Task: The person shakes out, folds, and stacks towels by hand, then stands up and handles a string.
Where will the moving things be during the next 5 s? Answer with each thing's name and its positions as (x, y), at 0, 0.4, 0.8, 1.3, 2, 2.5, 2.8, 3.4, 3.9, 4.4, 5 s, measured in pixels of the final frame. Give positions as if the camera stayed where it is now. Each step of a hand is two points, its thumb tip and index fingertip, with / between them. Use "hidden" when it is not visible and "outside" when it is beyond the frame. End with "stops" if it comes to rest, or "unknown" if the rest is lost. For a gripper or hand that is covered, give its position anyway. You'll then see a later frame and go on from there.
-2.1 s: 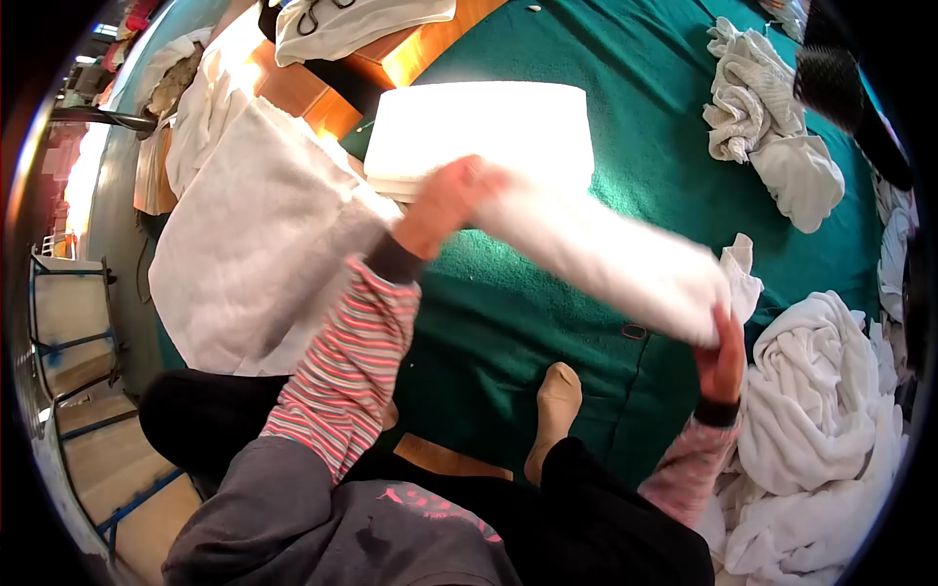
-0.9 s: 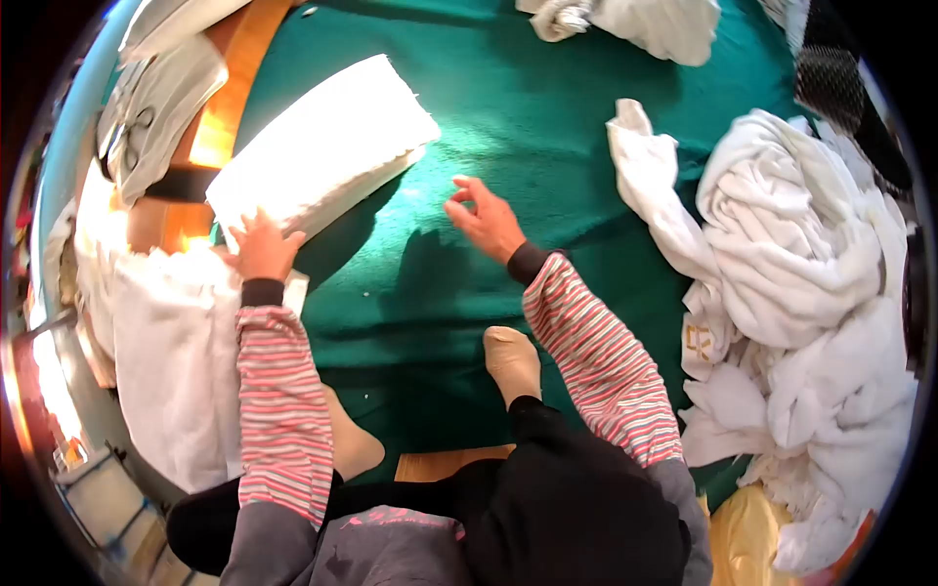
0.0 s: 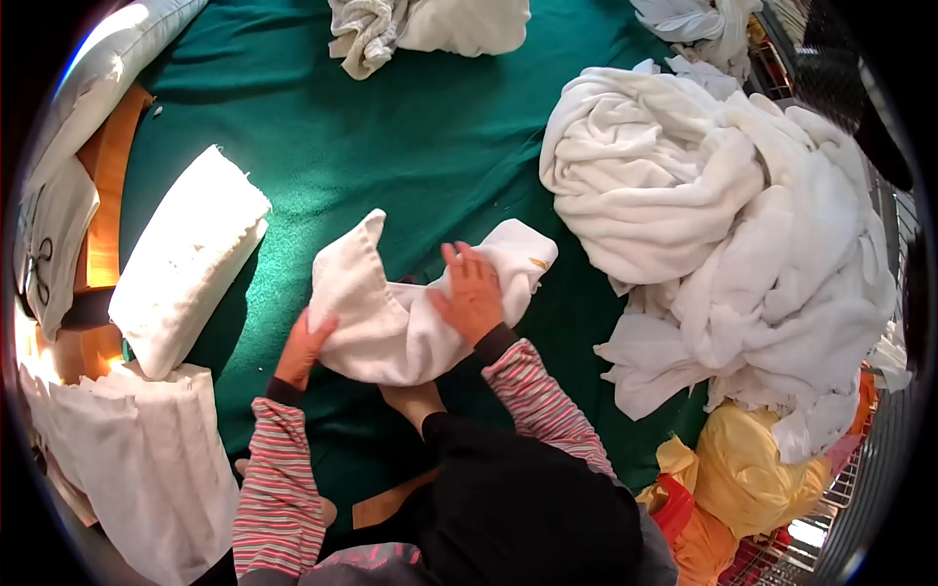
white towel with gold logo: (410, 315) (345, 245) (353, 262) (340, 265) (350, 267) (217, 278) (232, 335) (380, 237) (350, 262) (371, 261) (387, 266)
left hand: (331, 315)/(331, 296) (240, 183)/(268, 177) (320, 298)/(317, 293) (330, 281)/(335, 308) (331, 309)/(337, 315) (192, 335)/(227, 326) (56, 314)/(88, 234) (226, 213)/(242, 203) (297, 292)/(291, 292) (170, 236)/(196, 219) (297, 370)/(301, 357)
right hand: (438, 286)/(452, 249) (425, 340)/(408, 351) (379, 354)/(384, 329) (382, 344)/(370, 345) (376, 226)/(397, 206) (333, 202)/(325, 139) (355, 223)/(333, 202) (429, 412)/(422, 388) (399, 215)/(416, 193) (594, 204)/(578, 178) (515, 337)/(503, 322)

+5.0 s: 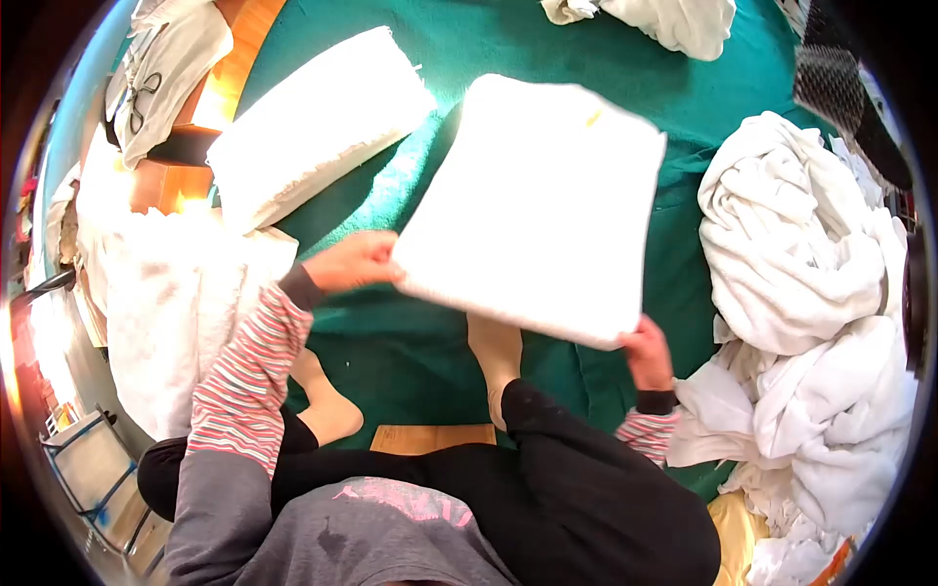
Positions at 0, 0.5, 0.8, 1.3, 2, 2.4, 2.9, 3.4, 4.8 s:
white towel with gold logo: (535, 212) (515, 242) (519, 242) (529, 259) (511, 244) (520, 241) (519, 242) (525, 237) (360, 18)
left hand: (403, 278)/(412, 266) (475, 148)/(463, 126) (488, 135)/(480, 116) (453, 223)/(458, 220) (473, 158)/(474, 156) (470, 139)/(468, 141) (468, 137)/(473, 135) (434, 295)/(445, 266) (197, 126)/(208, 102)
right hand: (626, 338)/(620, 317) (640, 187)/(658, 179) (626, 186)/(633, 181) (648, 281)/(650, 281) (542, 267)/(537, 244) (613, 224)/(633, 207) (604, 244)/(610, 222) (590, 334)/(598, 319) (581, 46)/(572, 31)

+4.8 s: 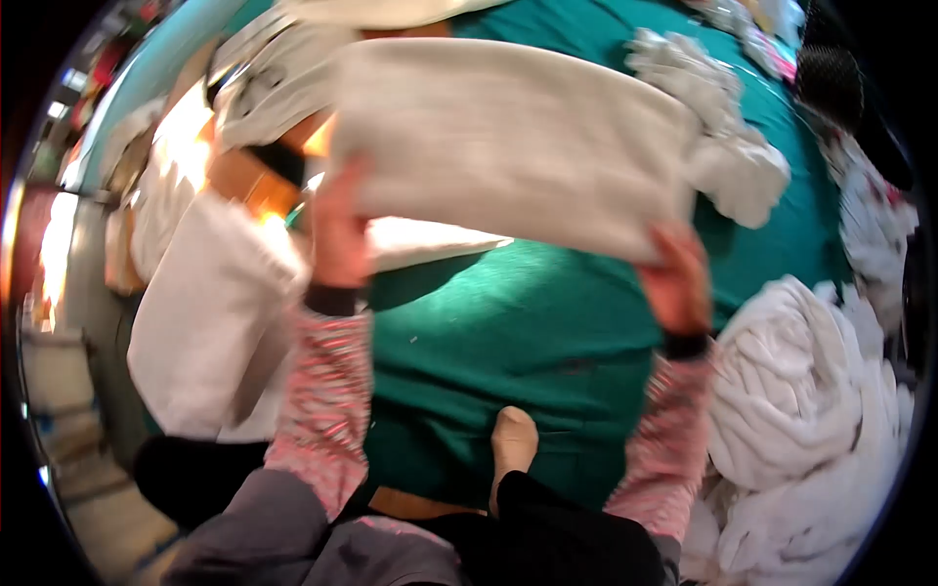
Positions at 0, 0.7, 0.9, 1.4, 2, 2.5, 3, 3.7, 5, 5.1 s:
white towel with gold logo: (513, 144) (414, 189) stops
white quilted hotel bath mat: (682, 73) (678, 105) (678, 108) (578, 282) (630, 335) (601, 361) (594, 438) (671, 330) (559, 388) (559, 390)
left hand: (351, 173)/(363, 153) (428, 256)/(428, 214) (428, 255)/(428, 214) (491, 283)/(486, 261) (489, 300)/(499, 297) (533, 317)/(528, 321) (539, 374)/(574, 376) outside (507, 302)/(510, 289) (510, 276)/(511, 261)
right hand: (671, 241)/(669, 227) (659, 159)/(674, 166) (657, 172)/(661, 180) (598, 413)/(598, 402) (741, 369)/(732, 349) (636, 445)/(632, 431) (732, 530)/(760, 513) (878, 399)/(877, 369) (675, 410)/(680, 405) (689, 394)/(693, 391)

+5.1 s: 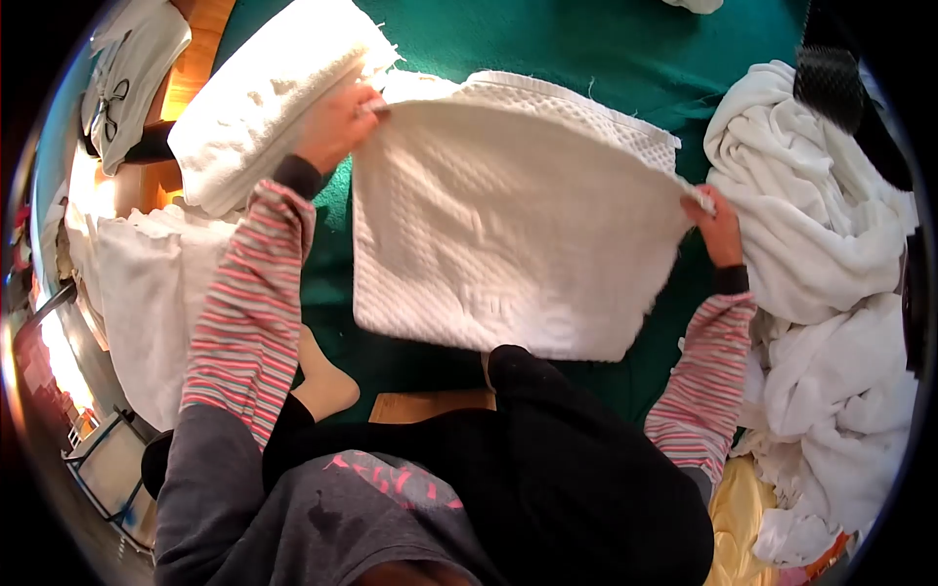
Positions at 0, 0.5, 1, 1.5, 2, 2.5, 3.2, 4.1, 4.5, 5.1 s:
white quilted hotel bath mat: (513, 227) (511, 207) (494, 228) (605, 45) (503, 218) (513, 159) (481, 115) (185, 547) (283, 486) (279, 483)
left hand: (386, 116)/(384, 100) (383, 319)/(391, 287) (322, 298)/(342, 283) unknown
right hand: (687, 201)/(692, 198) (600, 338)/(618, 325) (684, 353)/(682, 347) unknown

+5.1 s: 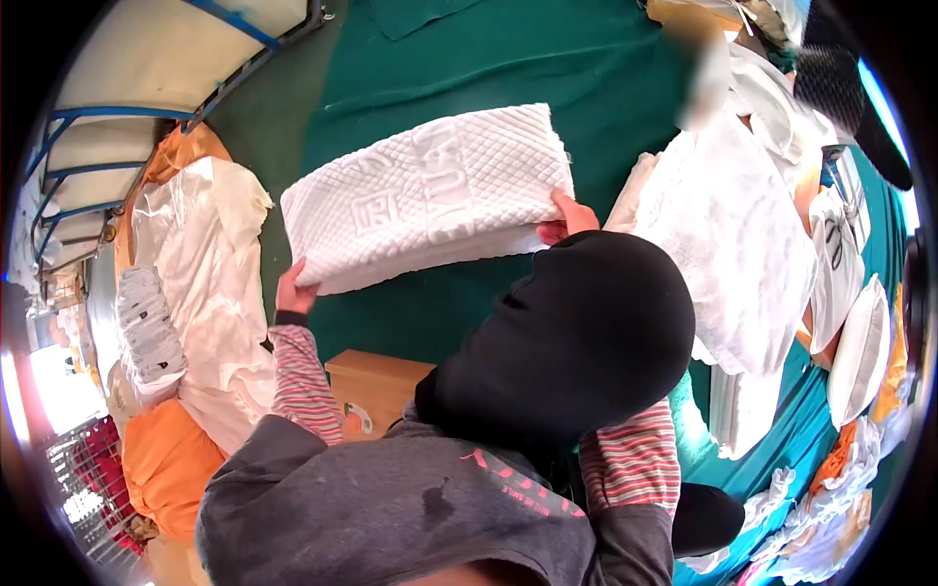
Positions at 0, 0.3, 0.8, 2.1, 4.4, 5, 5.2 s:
white quilted hotel bath mat: (428, 190) (426, 185) (437, 251) hidden hidden hidden hidden
large white bath towel: (741, 530) (741, 530) (741, 530) (713, 525) (707, 551) (678, 498) (682, 464)
left hand: (297, 257)/(301, 249) (289, 249)/(274, 239) (532, 38)/(531, 10) (747, 467)/(742, 463) (853, 504)/(851, 504) (713, 447)/(701, 433) (691, 451)/(687, 432)
right hand: (551, 199)/(548, 201) (552, 211)/(545, 219) (729, 433)/(727, 430) (665, 525)/(661, 524) (543, 554)/(540, 545) (639, 559)/(639, 557) (647, 527)/(642, 535)

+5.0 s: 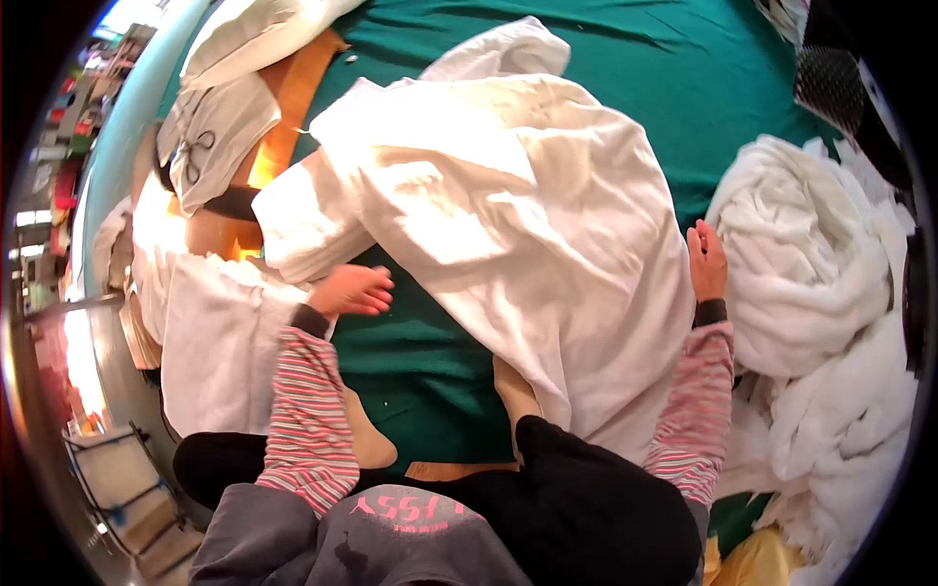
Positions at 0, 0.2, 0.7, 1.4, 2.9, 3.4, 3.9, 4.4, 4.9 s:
large white bath towel: (535, 234) (510, 216) (496, 262) (472, 262) (366, 93) outside (479, 257) (469, 290) (461, 312)
left hand: (388, 271)/(390, 286) (432, 271)/(431, 265) (382, 336)/(390, 328) (375, 323)/(392, 322) unknown
right hand: (693, 233)/(696, 225) (646, 215)/(669, 206) (629, 443)/(625, 423) (591, 310)/(587, 306) (792, 200)/(740, 183) unknown

